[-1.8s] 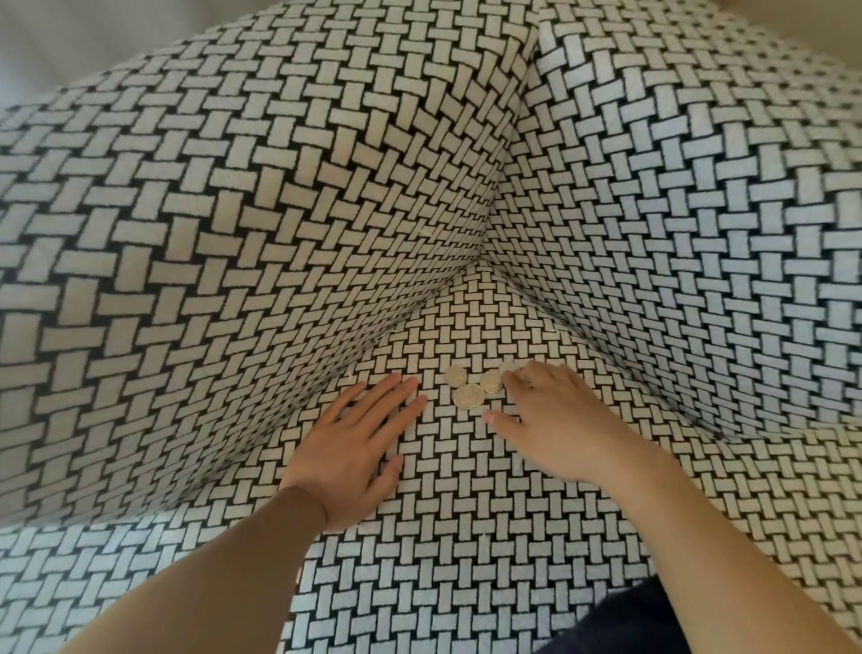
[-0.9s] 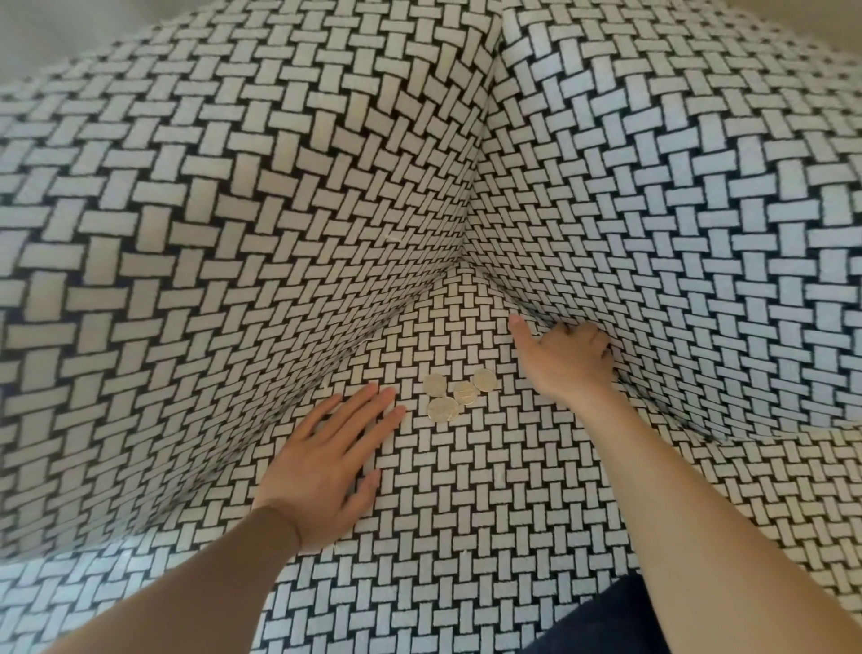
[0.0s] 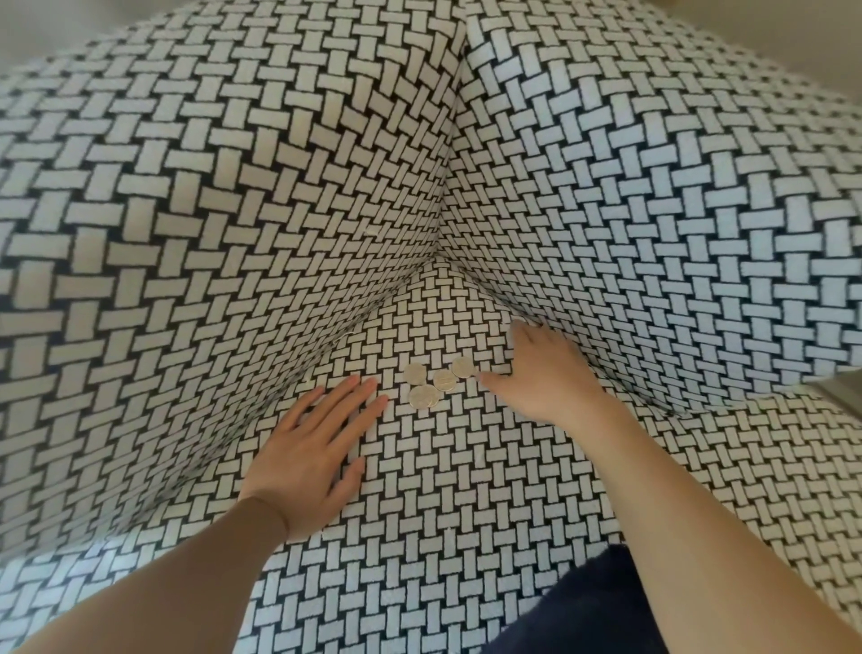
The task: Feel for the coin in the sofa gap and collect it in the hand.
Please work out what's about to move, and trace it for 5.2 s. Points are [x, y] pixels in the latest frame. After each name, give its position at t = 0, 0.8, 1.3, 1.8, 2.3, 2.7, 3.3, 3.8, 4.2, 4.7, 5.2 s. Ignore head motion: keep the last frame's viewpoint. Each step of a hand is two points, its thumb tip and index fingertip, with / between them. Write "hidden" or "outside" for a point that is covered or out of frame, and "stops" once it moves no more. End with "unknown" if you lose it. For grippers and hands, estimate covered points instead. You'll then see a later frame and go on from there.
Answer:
right hand: [473, 365]/[512, 313] [540, 347]/[584, 374] [551, 351]/[569, 352] [523, 336]/[566, 335] [508, 332]/[512, 297] [476, 313]/[501, 290] [472, 311]/[512, 301] [462, 301]/[519, 300] [459, 288]/[505, 306] [487, 321]/[509, 306] [487, 395]/[469, 366]

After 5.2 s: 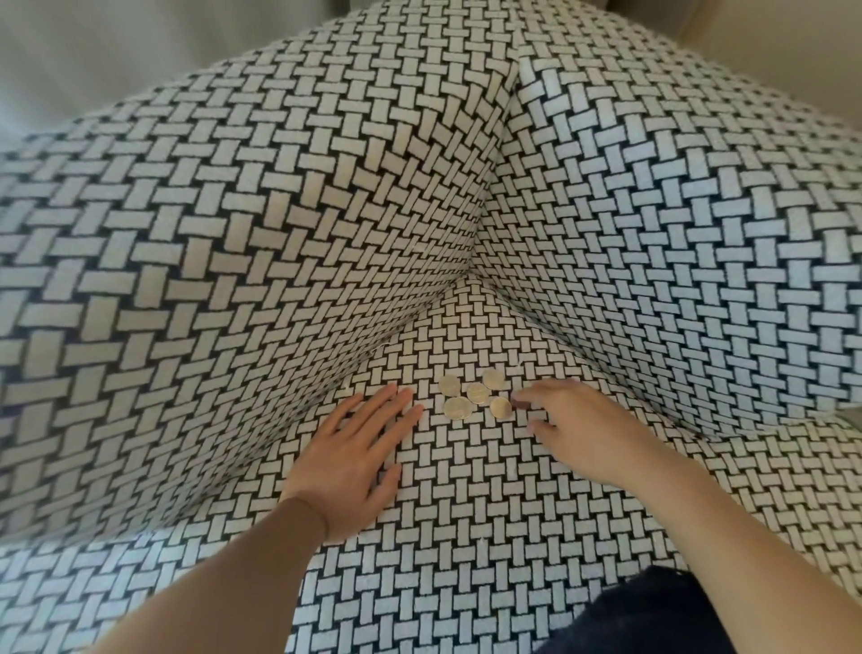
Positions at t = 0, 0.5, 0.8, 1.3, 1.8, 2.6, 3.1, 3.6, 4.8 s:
small silver coin: [450, 386] [450, 386] [450, 386] [450, 386] [470, 404] [589, 496] [578, 487] hidden hidden
large silver coin: [457, 407] [457, 407] [457, 407] [457, 407] [457, 407] [457, 407] [461, 398] [620, 498] [593, 481]
silver coin: hidden [520, 407] [519, 402] [652, 492] [614, 482] [610, 495] [603, 485] hidden [622, 488]
left hand: [398, 461]/[415, 402] [396, 464]/[413, 405] [395, 458]/[411, 403] [426, 450]/[460, 416] [466, 395]/[476, 388] [473, 404]/[449, 372] [463, 396]/[457, 392] [611, 493]/[635, 505] [501, 407]/[494, 366]
right hand: [521, 409]/[502, 380] [506, 407]/[513, 382] [505, 408]/[501, 405] [668, 442]/[675, 467] [620, 442]/[565, 418] [608, 440]/[571, 435] [610, 436]/[561, 423] [609, 444]/[537, 425] [621, 443]/[577, 412]

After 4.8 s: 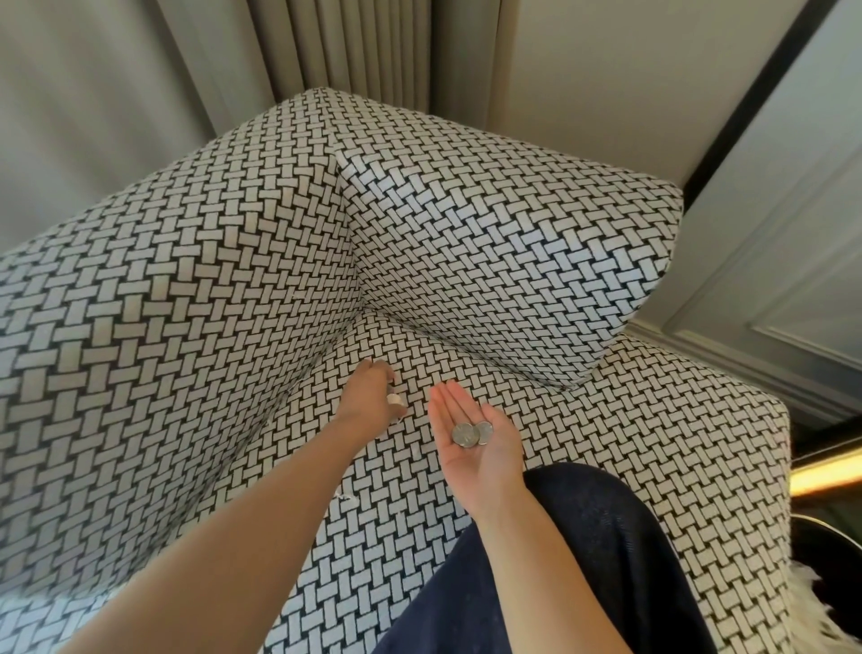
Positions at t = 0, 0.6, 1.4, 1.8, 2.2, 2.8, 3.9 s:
left hand: [405, 406]/[393, 375] [400, 401]/[398, 402] [486, 453]/[481, 443] [603, 435]/[618, 387] [698, 143]/[697, 125] [609, 100]/[607, 95] [605, 108]/[610, 144]
right hand: [476, 400]/[439, 385] [472, 403]/[437, 389] [462, 437]/[430, 422] [615, 392]/[594, 389] [750, 195]/[670, 187] [684, 115]/[613, 114] [631, 102]/[588, 113]

